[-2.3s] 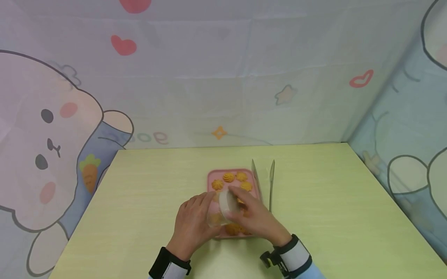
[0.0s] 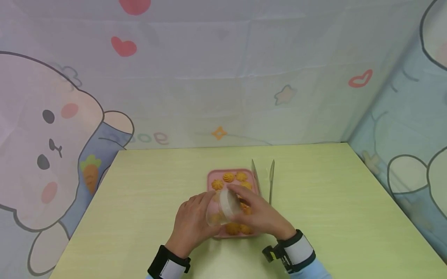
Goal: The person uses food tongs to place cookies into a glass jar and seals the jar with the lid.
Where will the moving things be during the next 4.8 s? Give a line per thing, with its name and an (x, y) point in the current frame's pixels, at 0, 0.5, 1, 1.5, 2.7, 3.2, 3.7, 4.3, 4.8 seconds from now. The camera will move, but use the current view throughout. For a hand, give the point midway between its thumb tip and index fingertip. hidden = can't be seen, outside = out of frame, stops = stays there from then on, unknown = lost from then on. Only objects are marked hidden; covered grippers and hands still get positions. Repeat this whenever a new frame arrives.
clear glass jar: (215, 209) (215, 208) (215, 208) (215, 207) (216, 202) (212, 198) (205, 194) (195, 185) (188, 179)
round white jar lid: (230, 203) (229, 203) (229, 201) (230, 200) (270, 185) (302, 191) (306, 199) (309, 200) (312, 202)
left hand: (226, 203) (225, 203) (225, 202) (226, 201) (222, 198) (218, 193) (211, 190) (203, 182) (197, 176)
right hand: (234, 195) (231, 191) (233, 188) (230, 192) (269, 178) (301, 185) (305, 195) (292, 181) (286, 181)

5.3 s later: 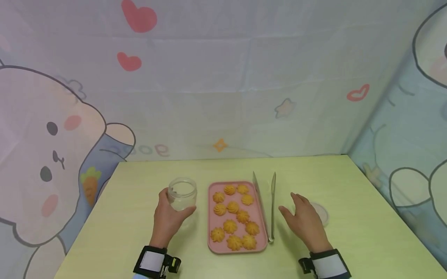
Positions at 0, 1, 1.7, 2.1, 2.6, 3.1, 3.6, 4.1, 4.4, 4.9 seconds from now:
metal food tongs: (267, 208) (267, 208) (267, 208) (267, 208) (267, 208) (267, 208) (267, 205) (276, 201) (280, 200) (285, 197)
left hand: (191, 193) (192, 198) (192, 199) (192, 198) (188, 201) (183, 215) stops
right hand: (288, 195) (285, 199) (281, 198) (279, 198) (276, 198) (276, 200) (271, 207) (283, 208) (286, 207) (292, 204)

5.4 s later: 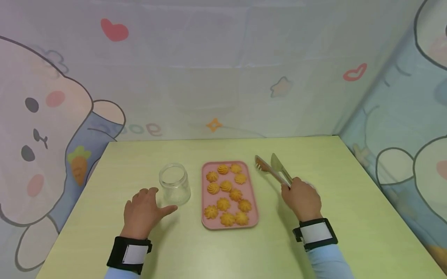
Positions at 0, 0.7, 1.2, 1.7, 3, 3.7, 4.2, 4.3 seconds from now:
clear glass jar: (175, 184) (175, 184) (175, 184) (175, 184) (178, 183) (179, 183) (184, 182) (185, 182)
metal food tongs: (281, 177) (276, 175) (271, 173) (264, 177) (249, 186) stops
left hand: (176, 195) (182, 182) (182, 178) (184, 178) (186, 179) (188, 178) (193, 177) (193, 178)
right hand: (289, 185) (283, 184) (279, 183) (275, 185) (259, 192) stops

